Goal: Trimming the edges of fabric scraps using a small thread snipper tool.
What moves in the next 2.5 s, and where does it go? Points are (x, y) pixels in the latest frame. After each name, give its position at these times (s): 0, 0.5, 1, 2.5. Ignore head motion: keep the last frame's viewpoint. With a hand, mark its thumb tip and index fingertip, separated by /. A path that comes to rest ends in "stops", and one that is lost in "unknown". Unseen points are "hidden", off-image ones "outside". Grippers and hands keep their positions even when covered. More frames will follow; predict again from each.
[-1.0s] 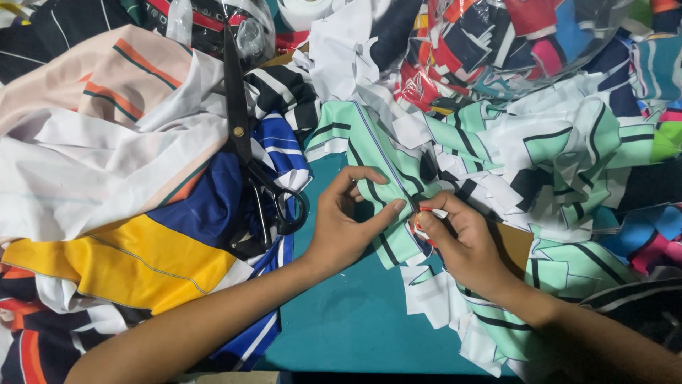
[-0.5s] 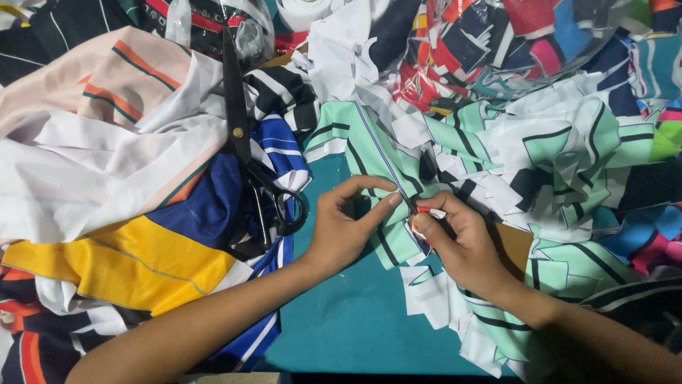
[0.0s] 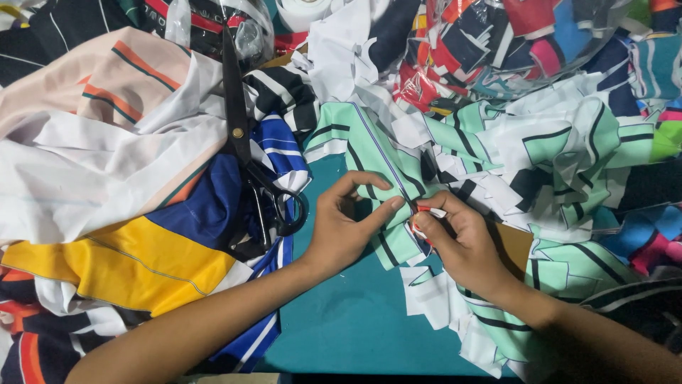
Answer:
left hand: (401, 199)/(390, 185) (404, 201)/(386, 186) (404, 202)/(385, 188) (390, 193)/(380, 169)

